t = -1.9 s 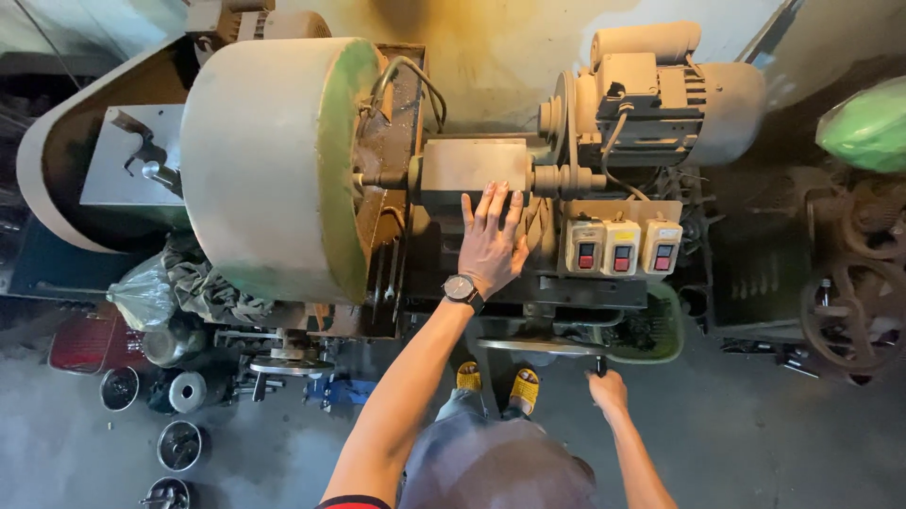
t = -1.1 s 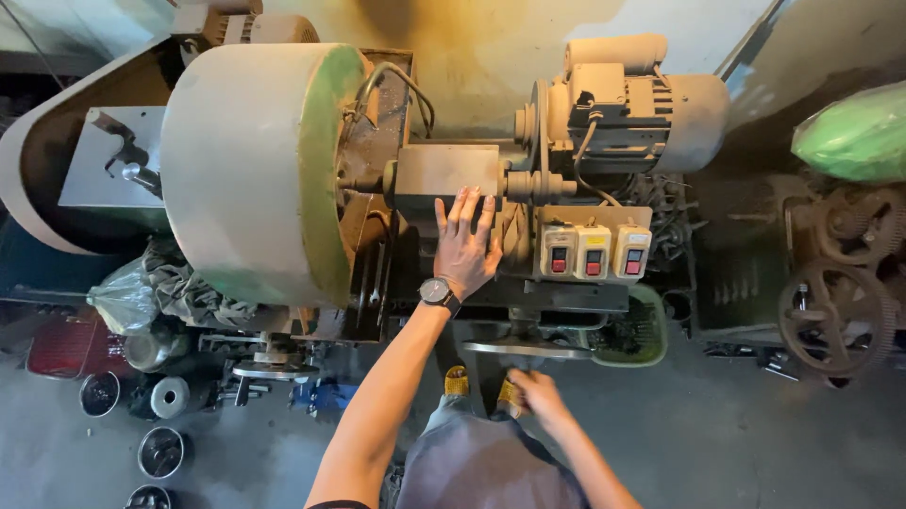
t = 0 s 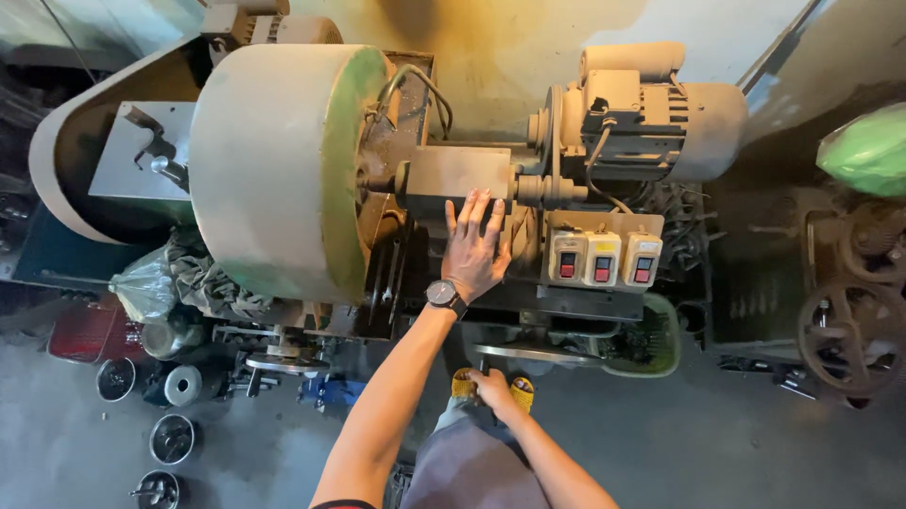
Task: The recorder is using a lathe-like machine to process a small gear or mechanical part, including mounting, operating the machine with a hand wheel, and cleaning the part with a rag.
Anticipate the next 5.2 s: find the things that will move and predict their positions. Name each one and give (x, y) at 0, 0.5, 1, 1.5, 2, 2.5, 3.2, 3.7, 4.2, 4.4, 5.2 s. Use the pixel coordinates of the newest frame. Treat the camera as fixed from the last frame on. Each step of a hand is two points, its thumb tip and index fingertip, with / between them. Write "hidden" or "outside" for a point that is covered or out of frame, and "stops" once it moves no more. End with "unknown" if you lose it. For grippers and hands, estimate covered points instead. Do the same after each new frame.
grinding spindle carriage with motor: (459, 173) (469, 175) (460, 176) (466, 178) (487, 209) (508, 198) (491, 181) stops
left hand: (504, 245)/(500, 199) (511, 246)/(506, 200) (505, 247)/(501, 203) (510, 251)/(505, 206) (534, 252)/(527, 206) (541, 255)/(544, 212) (533, 257)/(536, 218) (536, 257)/(539, 218) (533, 253)/(536, 215) (531, 245)/(533, 210) (592, 315)/(599, 273)
right hand: (472, 370)/(475, 381) (576, 379)/(581, 395) (494, 373)/(497, 383) (536, 386)/(537, 397) (531, 371)/(536, 360) (498, 408)/(502, 410) (390, 181)/(355, 151) (397, 181)/(355, 152) (414, 194)/(416, 184) (485, 243)/(490, 235) (621, 321)/(638, 278)

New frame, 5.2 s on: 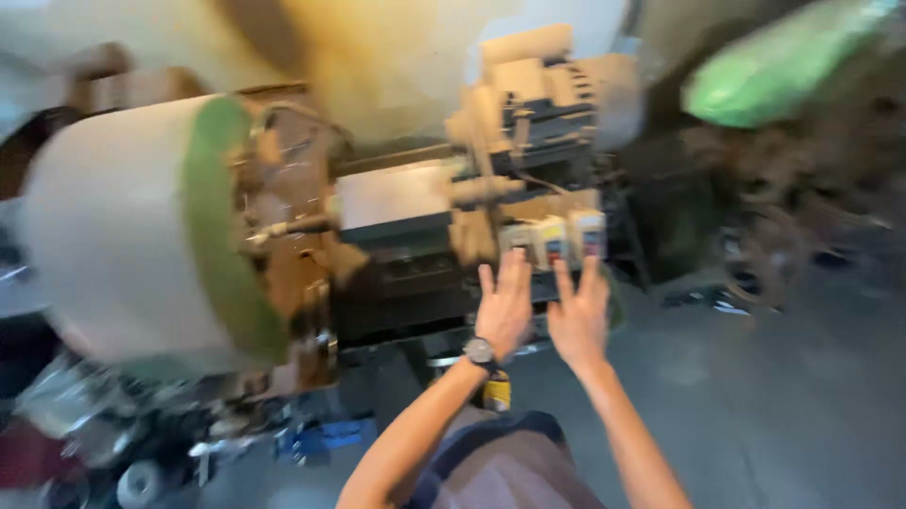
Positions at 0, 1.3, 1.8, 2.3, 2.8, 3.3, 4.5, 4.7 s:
grey and green drum-shaped guard: (149, 238) (149, 238) (149, 238) (149, 238) (149, 238) (117, 200) (179, 90) (179, 90)
grinding spindle carriage with motor: (394, 198) (390, 216) (423, 213) (442, 193) stops
left hand: (529, 303)/(526, 261) (448, 363)/(445, 344) (449, 376)/(446, 354) (427, 369)/(420, 348) (201, 396)/(124, 392) (50, 347)/outside outside (25, 376)/outside
right hand: (556, 303)/(562, 259) (474, 392)/(471, 405) (438, 381)/(443, 370) (544, 382)/(556, 377) (331, 433)/(328, 415) (271, 425)/(270, 414) (312, 348)/(310, 344) (309, 371)/(308, 367)

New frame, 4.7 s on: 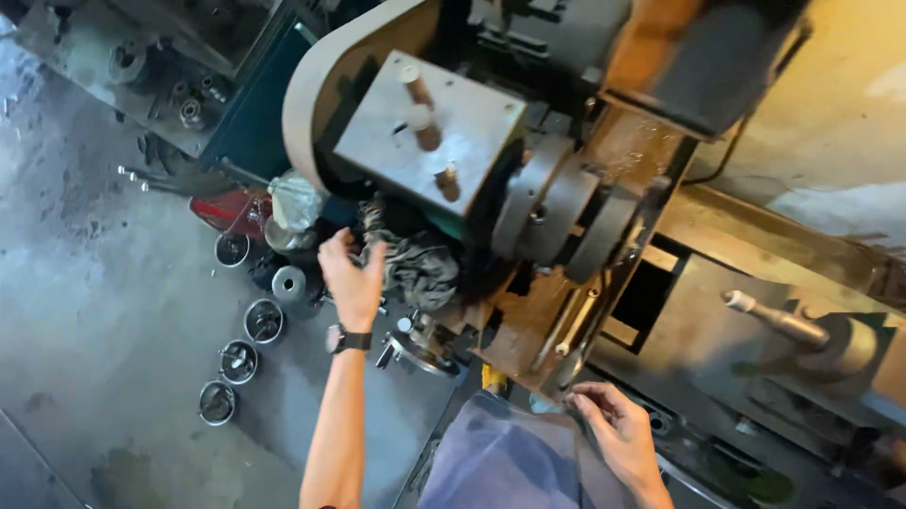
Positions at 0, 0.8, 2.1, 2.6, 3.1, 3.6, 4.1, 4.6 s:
grey-brown rag: (418, 266) (460, 422) (661, 434) (685, 434) (746, 489) outside (659, 338) (659, 307)
left hand: (379, 241)/(354, 233) (385, 503)/(413, 474) (689, 419)/(709, 398) (729, 507)/(745, 423) (705, 458)/(724, 449) outside (638, 150)/(634, 146) (569, 134)/(544, 127)
right hand: (580, 401)/(576, 392) (479, 362)/(445, 333) (656, 477)/(669, 459) (672, 491)/(709, 451) outside/(782, 469) outside (668, 350)/(682, 310) (626, 271)/(650, 242)

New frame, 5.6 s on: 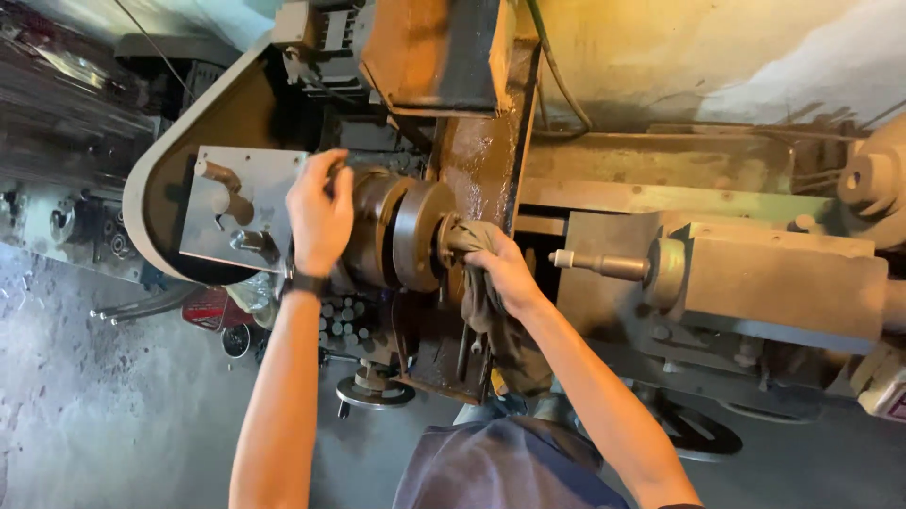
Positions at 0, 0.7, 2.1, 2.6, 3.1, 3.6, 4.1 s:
grey-brown rag: (493, 297) (528, 318) (484, 354) (315, 482) (353, 408) (363, 375) (421, 395)
shiny cylindrical plug gauge: (246, 240) (246, 240) (246, 240) (246, 240) (219, 221) (394, 377) (491, 386)
left hand: (335, 168)/(333, 152) (371, 164)/(348, 165) (329, 199)/(313, 183) (330, 467)/(350, 450) (313, 421)/(344, 389) (358, 377)/(364, 368) (398, 353)/(422, 350)
right hand: (474, 257)/(466, 228) (474, 268)/(454, 240) (490, 351)/(487, 341) (274, 450)/(275, 440) (206, 239)/(227, 211) (374, 383)/(379, 389) (468, 410)/(474, 390)

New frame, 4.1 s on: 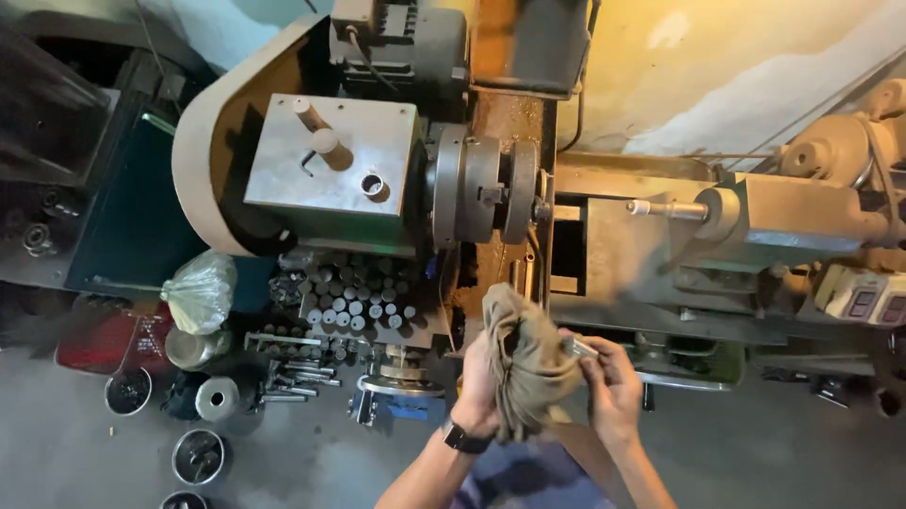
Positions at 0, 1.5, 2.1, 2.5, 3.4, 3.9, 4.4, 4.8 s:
grey-brown rag: (524, 361) (354, 294) stops
shiny cylindrical plug gauge: (580, 348) (595, 343) (587, 304) (590, 289) (560, 203) stops
small steel gear: (374, 187) (367, 204) (576, 295) (575, 288) (547, 203) stops
left hand: (500, 320)/(523, 315) (382, 209)/(350, 195) (574, 315)/(574, 281) (570, 259)/(573, 227) (474, 163)/(482, 143) (476, 160)/(484, 142) (467, 184)/(454, 147) (461, 187)/(450, 153)
right hand: (571, 369)/(573, 349) (606, 352)/(593, 333) (590, 319)/(586, 293) (585, 303)/(576, 283) (552, 217)/(553, 201) (546, 221)/(552, 201) (561, 153)/(518, 165) (557, 156)/(509, 176)

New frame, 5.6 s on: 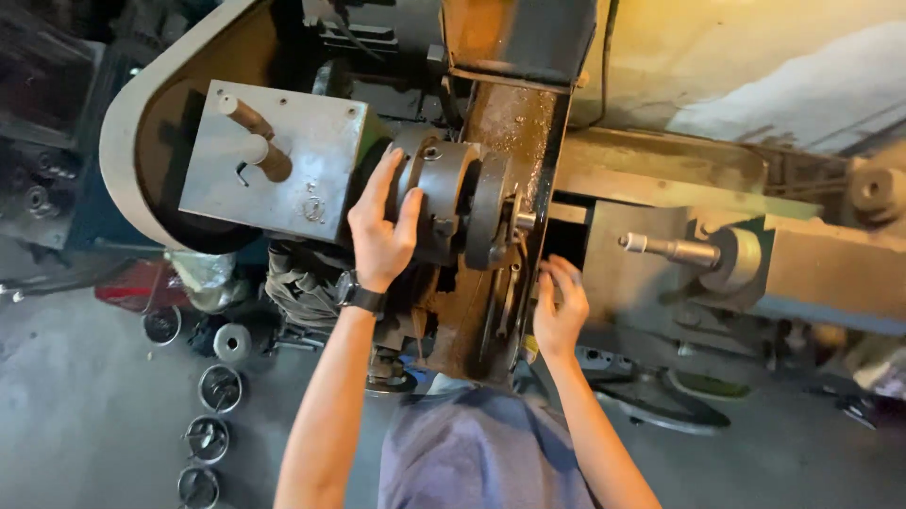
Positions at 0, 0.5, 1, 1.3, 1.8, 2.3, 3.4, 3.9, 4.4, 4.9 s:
shiny cylindrical plug gauge: (525, 221) (525, 221) (525, 221) (525, 221) (550, 218) (554, 212) hidden (566, 211) (576, 124) (256, 206)
small steel gear: (514, 218) (514, 218) (514, 218) (514, 218) (528, 216) (526, 215) (522, 215) (525, 215) (585, 145) (279, 218)
bent metal lever rod: (521, 290) (521, 290) (526, 296) (520, 304) (468, 333) (457, 302) (459, 303) (466, 331) (524, 275) (501, 282)
round steel lathe chuck: (453, 201) (452, 203) (446, 201) (454, 209) (426, 199) stops
left hand: (411, 191)/(393, 153) (419, 192)/(398, 153) (416, 187)/(395, 147) (425, 170)/(410, 133) (547, 207)/(552, 188) (530, 227)/(527, 200) (539, 222)/(521, 194) (549, 219)/(540, 198) (576, 131)/(588, 115) (272, 206)/(249, 198)
right hand: (546, 275)/(547, 265) (497, 379)/(533, 356) (518, 336)/(529, 333) (514, 307)/(516, 319) (480, 369)/(449, 350) (453, 314)/(442, 298) (458, 312)/(444, 303) (496, 378)/(468, 372) (522, 330)/(529, 309) (521, 380)/(522, 358)

